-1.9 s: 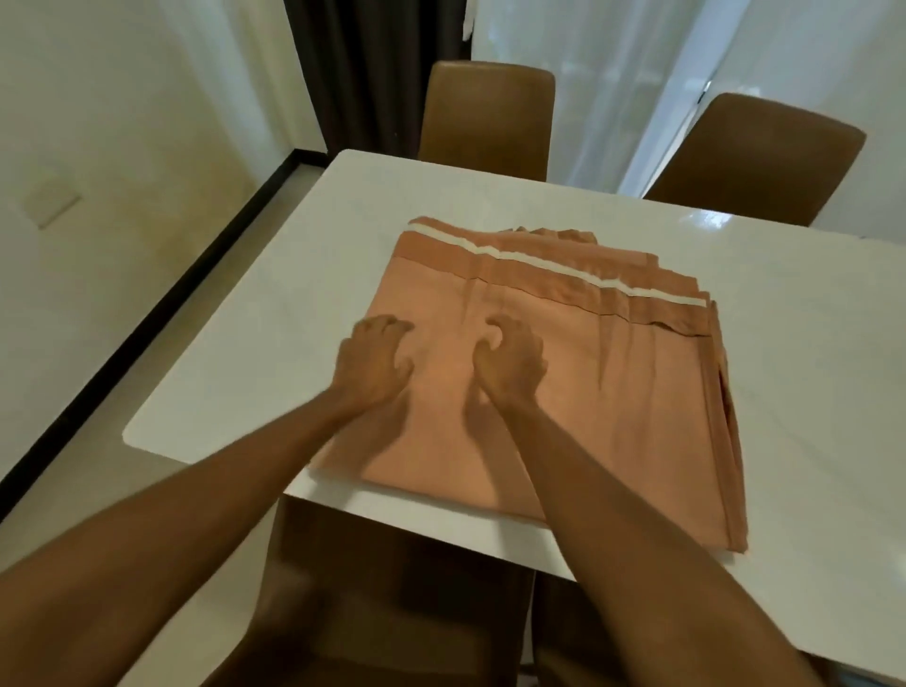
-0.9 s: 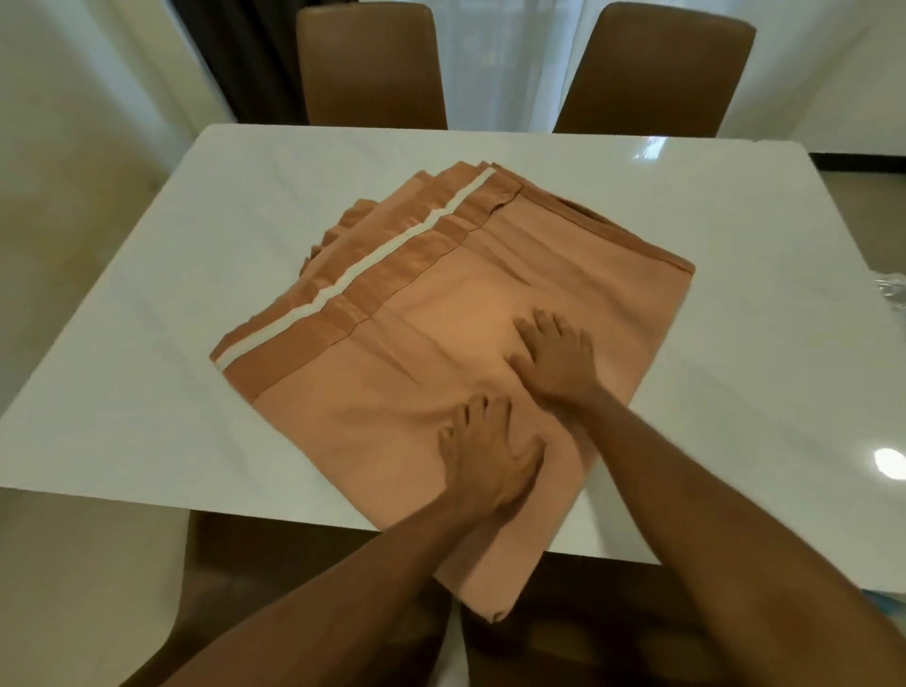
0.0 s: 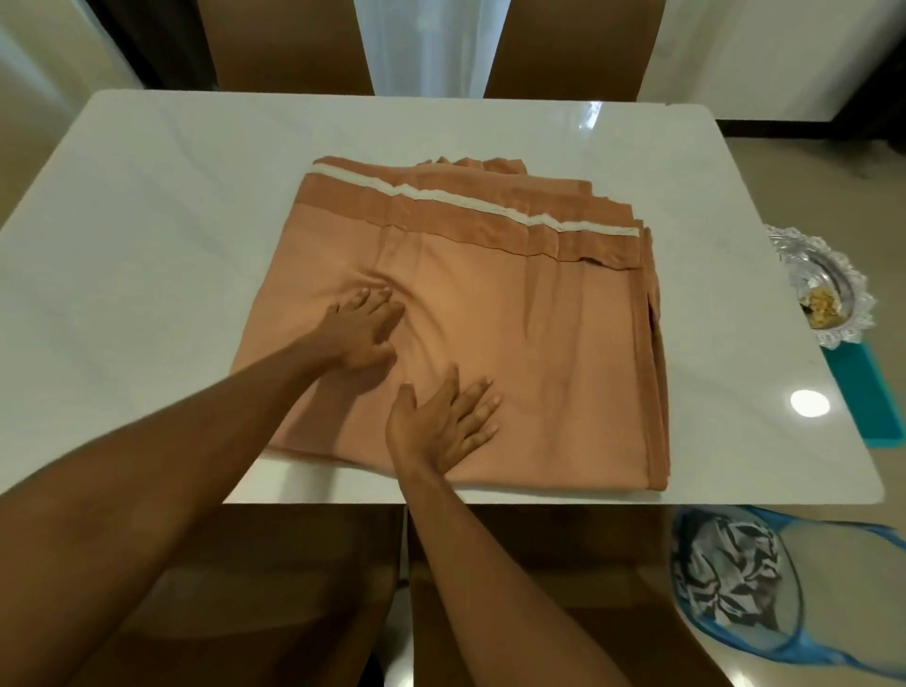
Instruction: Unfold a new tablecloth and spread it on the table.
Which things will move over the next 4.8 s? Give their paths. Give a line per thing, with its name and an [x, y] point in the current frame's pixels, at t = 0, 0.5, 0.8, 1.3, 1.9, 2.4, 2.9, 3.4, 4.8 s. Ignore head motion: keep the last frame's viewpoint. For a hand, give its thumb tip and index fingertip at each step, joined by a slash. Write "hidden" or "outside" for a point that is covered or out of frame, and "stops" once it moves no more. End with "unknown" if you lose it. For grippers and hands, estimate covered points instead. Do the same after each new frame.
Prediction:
peach-orange tablecloth: [460, 329] [461, 317] [465, 319] [465, 316] [460, 316] [456, 323] [360, 321] [327, 324] [402, 313]
left hand: [397, 348]/[397, 299] [482, 476]/[490, 401] [524, 446]/[511, 426] [514, 385]/[514, 369] [563, 379]/[583, 353] [394, 280]/[423, 274] [26, 316]/outside [259, 371]/[252, 347] [394, 336]/[384, 312]
right hand: [407, 388]/[455, 366] [541, 405]/[565, 379] [583, 408]/[607, 395] [621, 391]/[664, 390] [620, 316]/[594, 333] [496, 193]/[494, 197] [296, 312]/[295, 282] [355, 388]/[371, 365] [436, 339]/[451, 311]

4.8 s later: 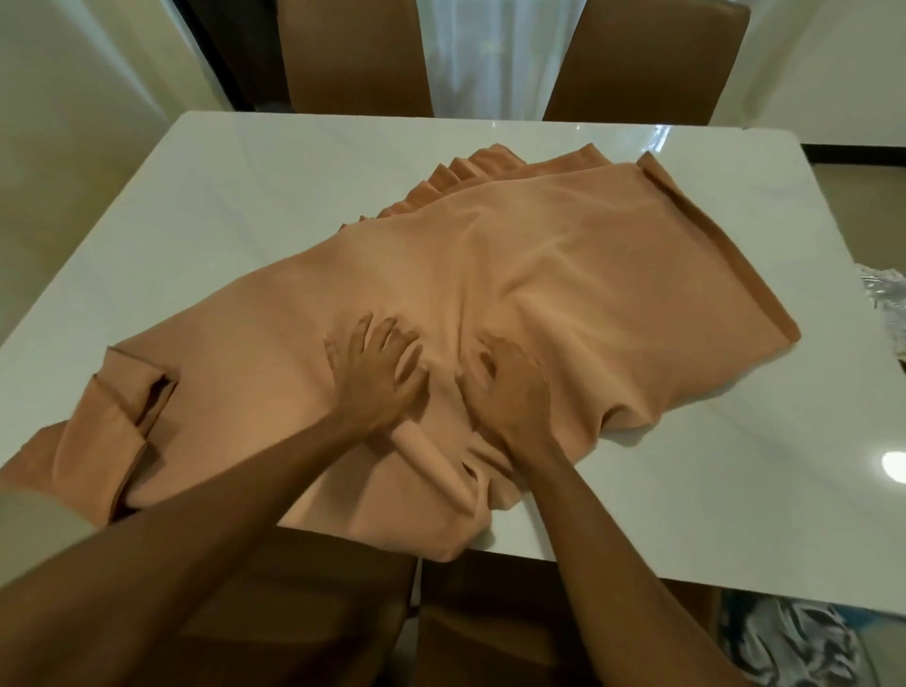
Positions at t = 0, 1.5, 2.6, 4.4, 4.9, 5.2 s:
peach-orange tablecloth: [432, 340] [313, 318] [271, 325] [365, 361] [386, 350] [398, 344]
left hand: [422, 362]/[416, 336] [324, 274]/[296, 256] [59, 409]/[37, 405] [381, 412]/[353, 379] unknown
right hand: [465, 370]/[484, 340] [335, 291]/[366, 267] [275, 356]/[317, 327] [501, 434]/[522, 395] unknown

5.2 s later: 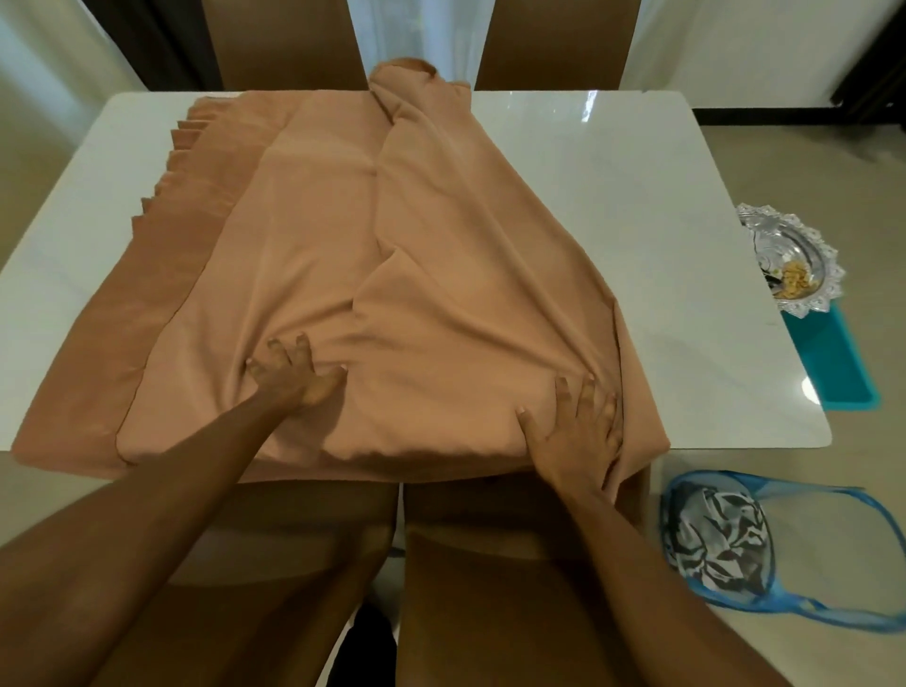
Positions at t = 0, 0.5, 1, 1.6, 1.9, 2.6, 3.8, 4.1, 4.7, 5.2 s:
peach-orange tablecloth: [361, 290] [345, 290] [359, 286] [395, 276] [419, 274] [487, 264] [332, 279] [209, 299] [187, 308] [134, 270]
left hand: [339, 368]/[300, 336] [323, 355]/[303, 345] [368, 260]/[356, 243] [400, 254]/[374, 243] [450, 203]/[440, 185] [489, 170]/[467, 152] [262, 284]/[246, 261] [120, 322]/[107, 298] [74, 332]/[60, 309] [40, 297]/[36, 270]

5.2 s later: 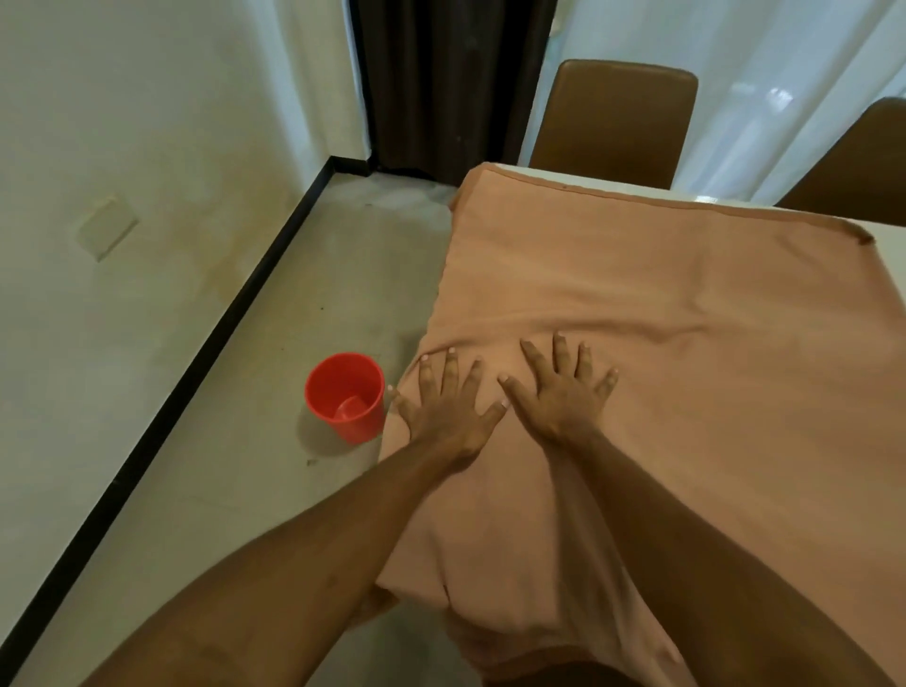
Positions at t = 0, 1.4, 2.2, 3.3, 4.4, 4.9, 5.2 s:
peach-orange tablecloth: [637, 390] [623, 312] [607, 283] [581, 317] [558, 411] [540, 404] [546, 403]
left hand: [507, 396]/[478, 355] [521, 215]/[516, 192] [513, 179]/[506, 160] [414, 364]/[414, 384] [371, 529]/[382, 541] [378, 519]/[387, 540] unknown
right hand: [507, 372]/[531, 340] [516, 230]/[542, 228] [497, 199]/[529, 198] [459, 266]/[478, 252] [383, 453]/[396, 426] [383, 453]/[396, 428] unknown

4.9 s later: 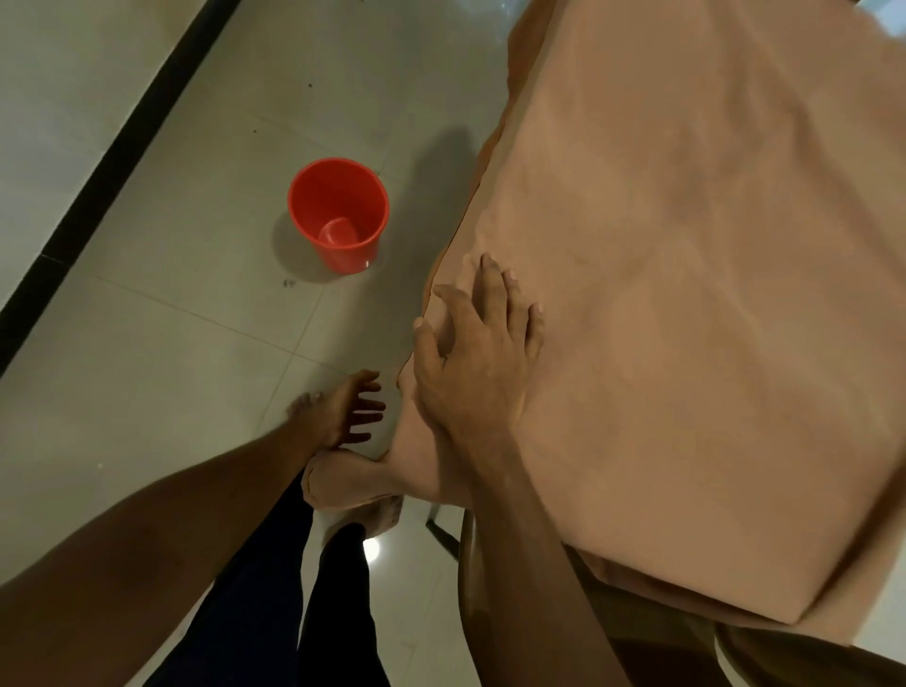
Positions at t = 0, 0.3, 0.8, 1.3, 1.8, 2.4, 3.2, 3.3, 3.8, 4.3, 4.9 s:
peach-orange tablecloth: [658, 312] [660, 311] [662, 309] [744, 440] [788, 426] [762, 370] [701, 270] [701, 269] [735, 280] [722, 184] [752, 129]

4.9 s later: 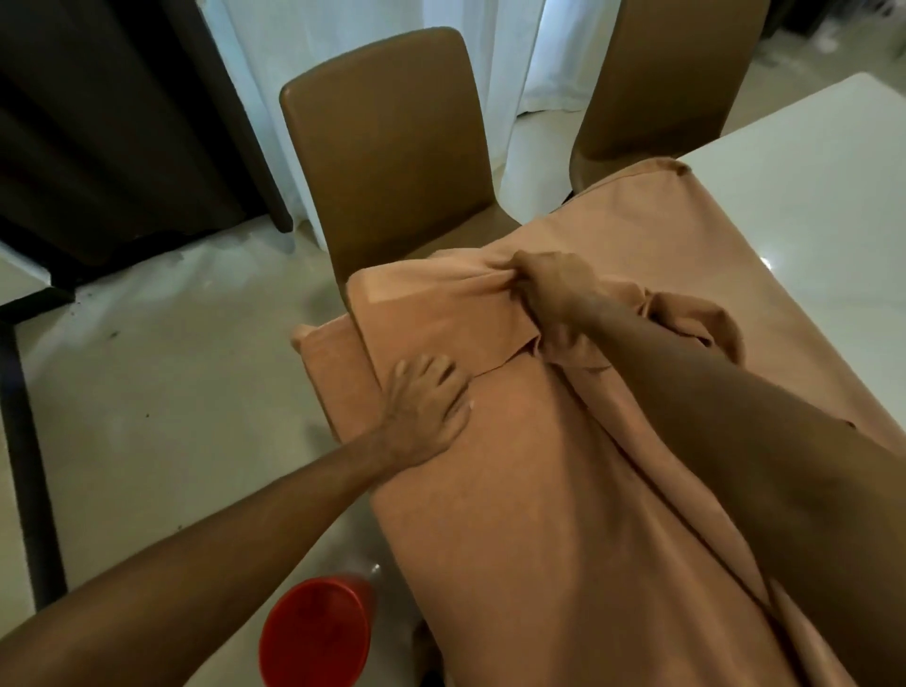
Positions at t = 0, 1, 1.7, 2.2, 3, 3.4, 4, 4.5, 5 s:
peach-orange tablecloth: [580, 432] [576, 416] [641, 466] [753, 596] [827, 603] outside outside outside outside
left hand: [468, 402]/[459, 381] [490, 320]/[468, 280] [698, 513]/[680, 469] [823, 645]/[788, 593] outside outside outside outside outside
right hand: [518, 277]/[511, 273] [584, 321]/[573, 284] [777, 541]/[753, 485] outside/[849, 665] outside outside outside outside outside

